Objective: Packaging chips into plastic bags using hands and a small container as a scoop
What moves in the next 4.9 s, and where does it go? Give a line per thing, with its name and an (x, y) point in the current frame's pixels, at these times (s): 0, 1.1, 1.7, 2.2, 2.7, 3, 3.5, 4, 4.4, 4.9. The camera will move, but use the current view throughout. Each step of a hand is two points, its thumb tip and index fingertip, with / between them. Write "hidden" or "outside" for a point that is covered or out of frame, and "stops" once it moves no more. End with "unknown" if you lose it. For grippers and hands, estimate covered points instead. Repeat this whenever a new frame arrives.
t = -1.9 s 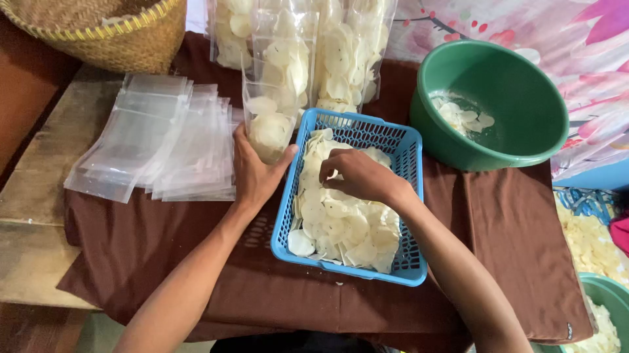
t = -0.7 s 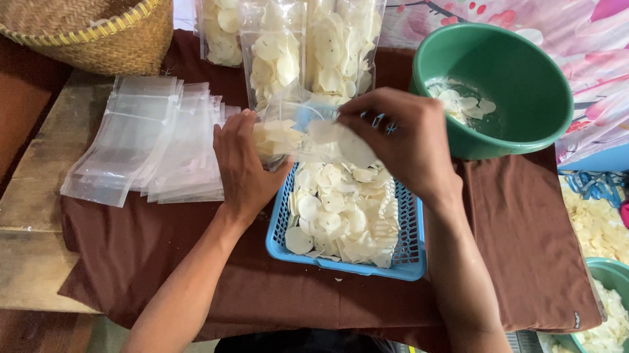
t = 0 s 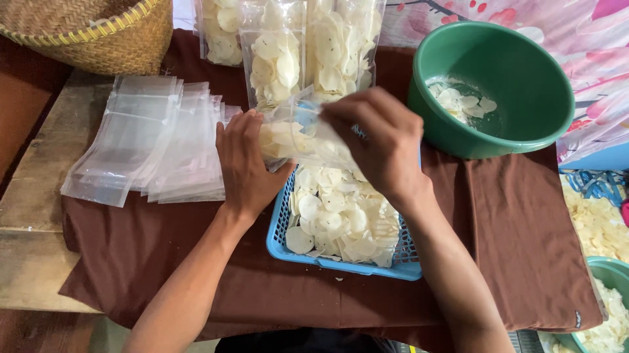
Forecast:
clear plastic bag partly filled with chips: (290, 137) (289, 138) (288, 139) (285, 128) (245, 112) (261, 115) (270, 124) (276, 129) (284, 130) (282, 165)
small bunch of white chips: (332, 147) (308, 150) hidden hidden hidden hidden hidden hidden hidden hidden
left hand: (290, 152)/(263, 115) (287, 153)/(264, 118) (290, 154)/(261, 115) (291, 152)/(257, 111) (287, 142)/(242, 120) (287, 143)/(246, 125) (283, 162)/(248, 109) (282, 161)/(249, 132) (286, 160)/(256, 133) (279, 195)/(264, 110)
right hand: (327, 108)/(322, 108) (333, 148)/(319, 158) (323, 164)/(316, 153) (309, 149)/(314, 158) (347, 115)/(345, 83) (368, 150)/(368, 140) (364, 158)/(361, 146) (358, 157)/(354, 147) (341, 112)/(342, 108) (321, 137)/(318, 136)

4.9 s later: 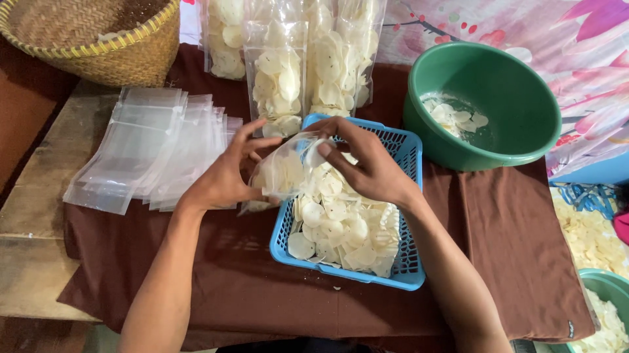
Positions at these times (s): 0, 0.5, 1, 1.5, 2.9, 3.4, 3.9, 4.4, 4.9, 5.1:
clear plastic bag partly filled with chips: (283, 172) (283, 173) (285, 171) (280, 166) (287, 161) (291, 163) (283, 155) (284, 156) (289, 159) (287, 160)
small bunch of white chips: hidden hidden hidden hidden hidden hidden hidden (347, 151) (313, 147) (306, 155)
left hand: (280, 200)/(266, 120) (287, 194)/(282, 157) (305, 207)/(281, 137) (300, 199)/(275, 144) (298, 169)/(270, 131) (288, 172)/(274, 131) (290, 168)/(262, 126) (294, 168)/(263, 129) (295, 171)/(269, 131) (293, 172)/(272, 131)
right hand: (321, 144)/(318, 144) (312, 151)/(310, 149) (314, 151)/(310, 149) (334, 139)/(327, 136) (320, 169)/(319, 179) (317, 176)/(312, 180) (340, 156)/(333, 143) (350, 158)/(344, 149) (329, 149)/(326, 145) (320, 153)/(318, 152)

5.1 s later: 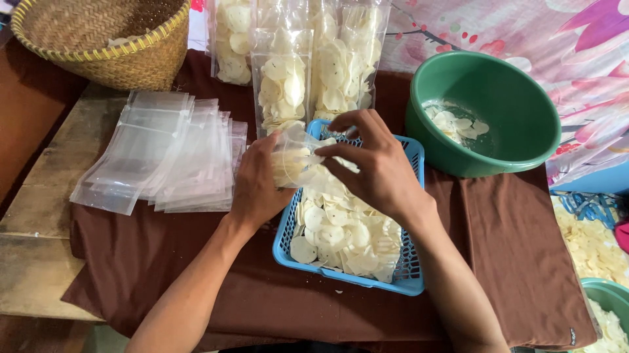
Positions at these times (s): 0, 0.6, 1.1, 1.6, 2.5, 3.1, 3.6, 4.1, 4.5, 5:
small bunch of white chips: hidden hidden hidden hidden hidden hidden (361, 139) (339, 164) (322, 169) hidden
left hand: (298, 174)/(278, 133) (298, 177)/(282, 134) (298, 181)/(287, 135) (301, 181)/(289, 135) (298, 172)/(274, 132) (299, 173)/(279, 133) (297, 173)/(280, 133) (299, 175)/(284, 136) (301, 176)/(285, 137) (299, 186)/(293, 143)
right hand: (326, 155)/(324, 154) (308, 137)/(306, 142) (303, 135)/(318, 148) (295, 155)/(312, 157) (345, 185)/(333, 175) (341, 171)/(345, 158) (350, 125)/(367, 108) (337, 143)/(332, 135) (337, 177)/(329, 158) (329, 156)/(331, 163)

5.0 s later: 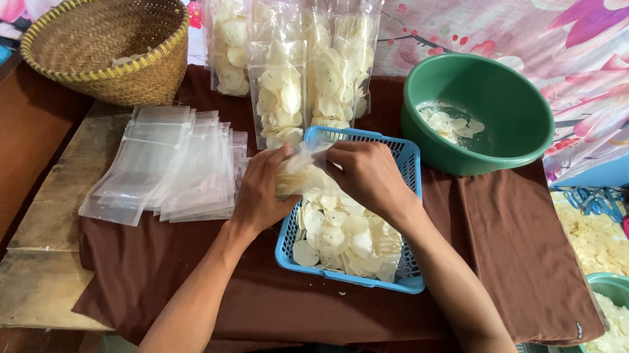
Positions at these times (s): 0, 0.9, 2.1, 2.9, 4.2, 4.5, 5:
right hand: (325, 158)/(328, 165) (314, 180)/(310, 187) (319, 180)/(311, 186) (344, 181)/(356, 187) (316, 174)/(307, 177) (326, 189)/(326, 175) (334, 171)/(334, 170)

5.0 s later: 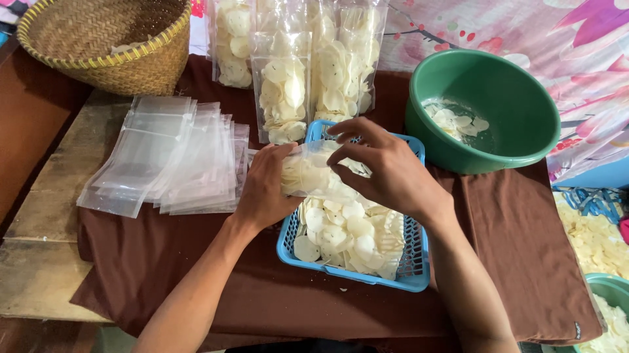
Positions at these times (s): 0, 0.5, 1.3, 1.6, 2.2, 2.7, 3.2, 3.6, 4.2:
clear plastic bag partly filled with chips: (307, 173) (308, 172) (306, 175) (305, 173) (306, 173) (304, 174) (310, 176) (287, 159) (307, 139)
left hand: (301, 188)/(294, 147) (304, 188)/(294, 146) (306, 192)/(302, 149) (303, 189)/(297, 148) (302, 189)/(297, 149) (301, 188)/(295, 147) (304, 189)/(305, 146) (299, 169)/(272, 133) (303, 164)/(268, 126)
right hand: (338, 168)/(338, 167) (332, 156)/(330, 157) (319, 162)/(316, 166) (319, 169)/(318, 165) (332, 173)/(328, 168) (322, 165)/(326, 164) (324, 163)/(329, 170) (318, 158)/(305, 132) (325, 150)/(329, 154)

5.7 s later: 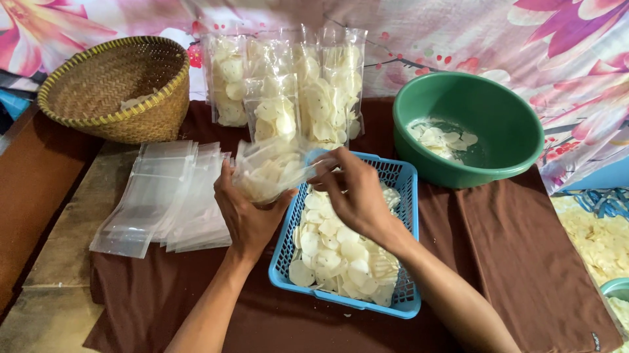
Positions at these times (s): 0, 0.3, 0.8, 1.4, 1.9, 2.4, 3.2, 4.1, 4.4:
clear plastic bag partly filled with chips: (270, 171) (272, 172) (275, 173) (254, 166) (259, 166) (263, 167) (264, 171) (266, 179) (278, 183)
left hand: (299, 190)/(230, 160) (286, 195)/(246, 171) (305, 197)/(234, 154) (277, 194)/(235, 164) (280, 195)/(240, 166) (288, 195)/(238, 166) (283, 200)/(242, 164) (284, 208)/(250, 173) (288, 205)/(260, 167)
right hand: (319, 169)/(317, 166) (322, 162)/(323, 161) (320, 167)/(316, 160) (357, 192)/(368, 180) (317, 246)/(323, 207) (342, 262)/(310, 201) (336, 192)/(334, 171) (331, 178)/(329, 170) (337, 172)/(332, 168)

